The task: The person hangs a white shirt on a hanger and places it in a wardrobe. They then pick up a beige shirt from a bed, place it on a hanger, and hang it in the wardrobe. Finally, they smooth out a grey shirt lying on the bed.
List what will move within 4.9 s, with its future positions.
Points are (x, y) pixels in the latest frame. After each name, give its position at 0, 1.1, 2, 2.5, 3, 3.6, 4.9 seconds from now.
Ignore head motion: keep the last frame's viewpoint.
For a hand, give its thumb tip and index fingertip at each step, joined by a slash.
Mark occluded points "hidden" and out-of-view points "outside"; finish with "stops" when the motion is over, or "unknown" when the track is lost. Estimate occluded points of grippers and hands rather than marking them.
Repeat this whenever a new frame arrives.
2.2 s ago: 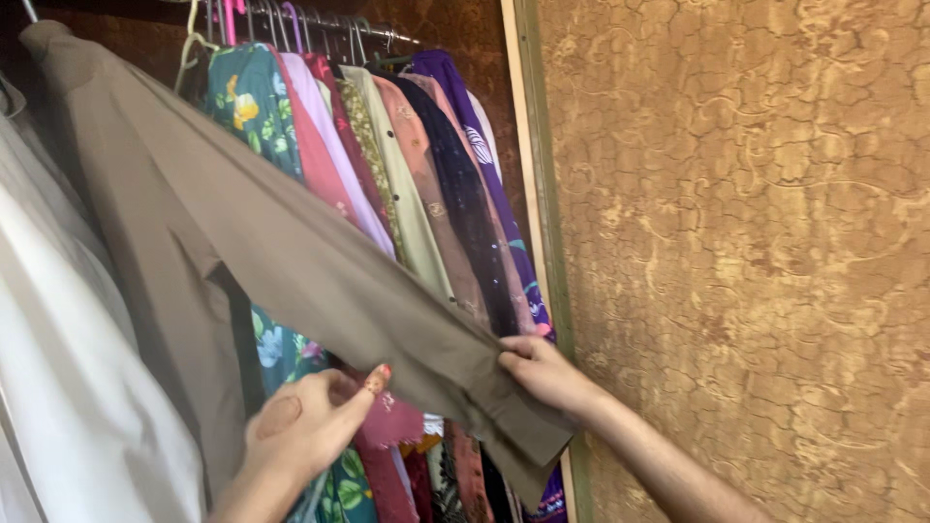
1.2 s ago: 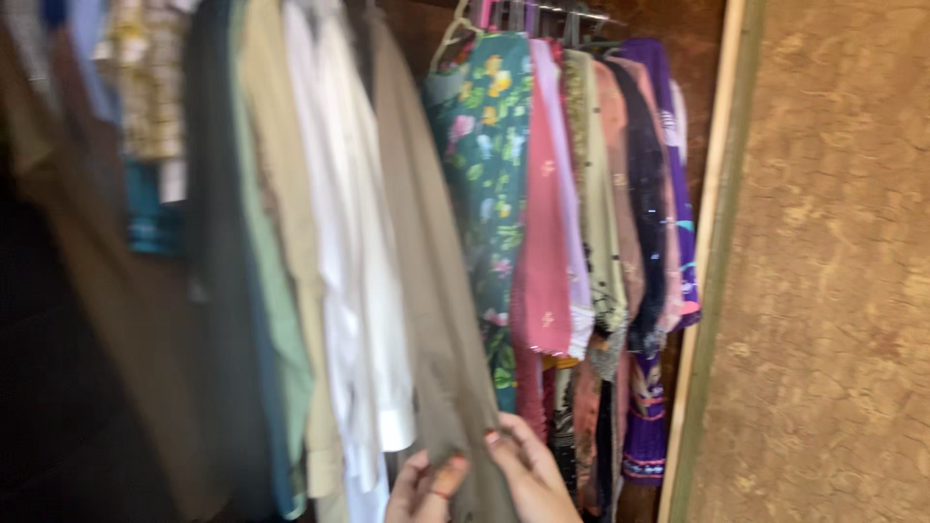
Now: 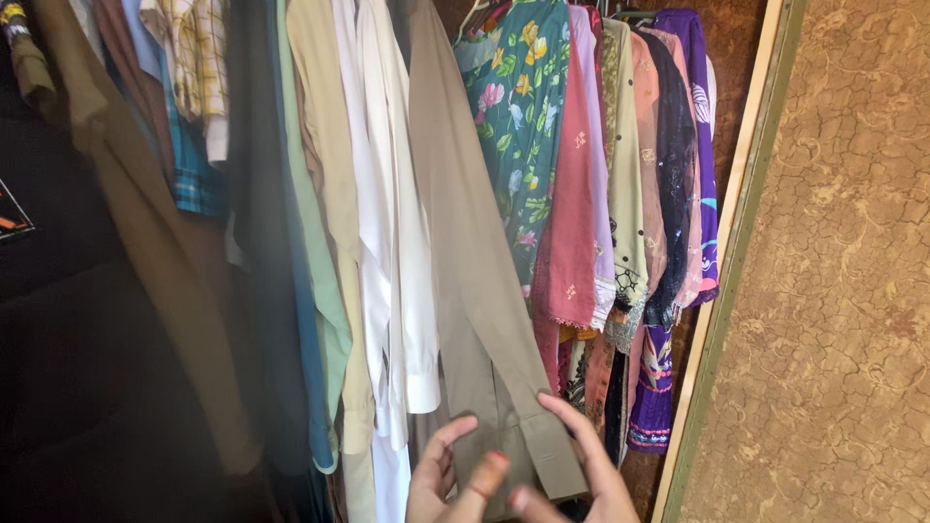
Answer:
beige long-sleeved shirt: (472, 261) (498, 262) (510, 363) (510, 363) (510, 363) hidden hidden
left hand: (494, 466)/(469, 425) (556, 509)/(529, 445) outside outside/(560, 506) outside outside outside
right hand: (526, 480)/(543, 397) (616, 487)/(594, 428) outside outside outside outside unknown

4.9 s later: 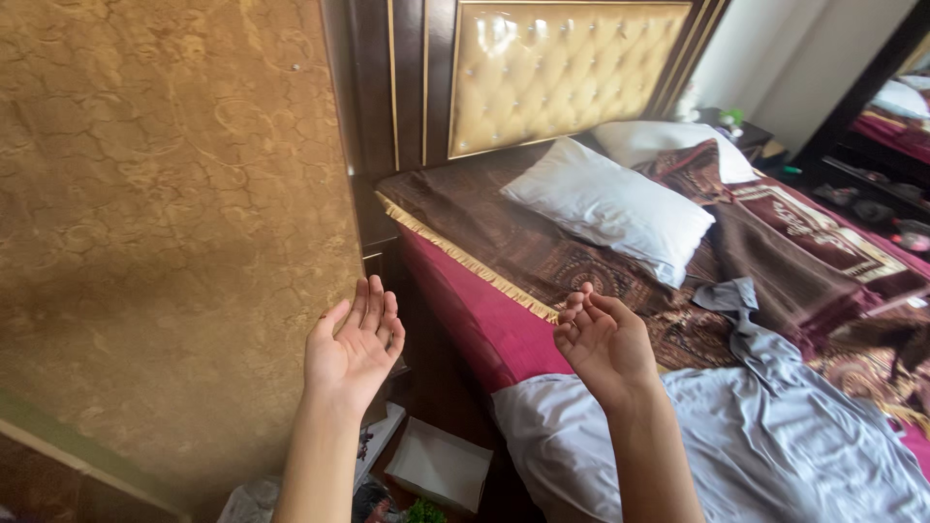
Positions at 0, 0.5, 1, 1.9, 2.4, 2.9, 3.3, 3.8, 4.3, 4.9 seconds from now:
left hand: (348, 299)/(365, 279) (439, 312)/(456, 296) (495, 337)/(514, 324) (628, 299)/(646, 293) (696, 291)/(713, 287) (758, 302)/(778, 299) (794, 316)/(812, 314) (820, 307)/(843, 307) (826, 323)/(845, 323) (855, 337)/(875, 336)
right hand: (594, 295)/(587, 290) (696, 349)/(689, 342) (759, 422)/(749, 412) (872, 423)/(865, 415) (910, 395)/(904, 389) outside outside outside outside outside

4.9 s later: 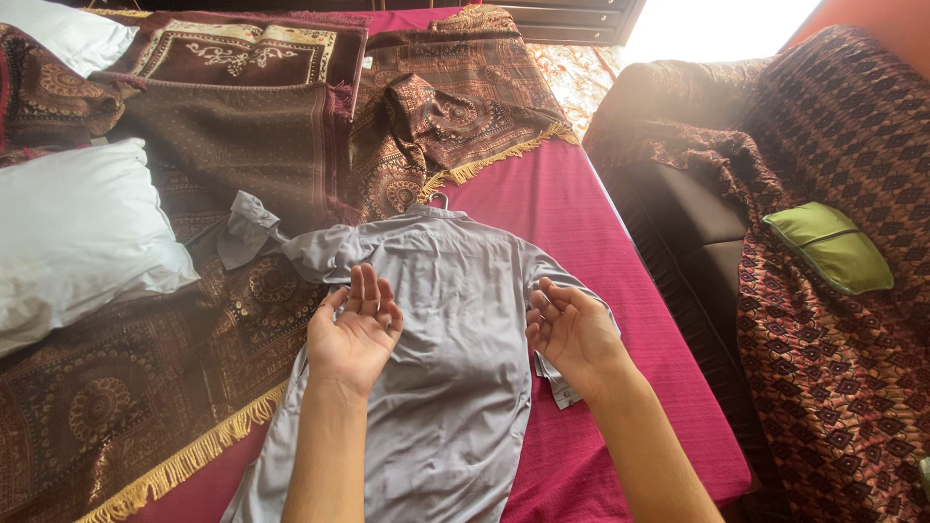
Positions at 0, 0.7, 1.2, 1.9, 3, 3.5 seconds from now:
left hand: (344, 290)/(356, 270) (373, 311)/(384, 295) (377, 342)/(391, 333) (382, 322)/(352, 316) (418, 330)/(334, 282) (408, 294)/(328, 277)
right hand: (554, 286)/(540, 285) (536, 329)/(510, 334) (482, 324)/(468, 328) (420, 321)/(430, 312) (416, 329)/(439, 256) (409, 316)/(439, 249)

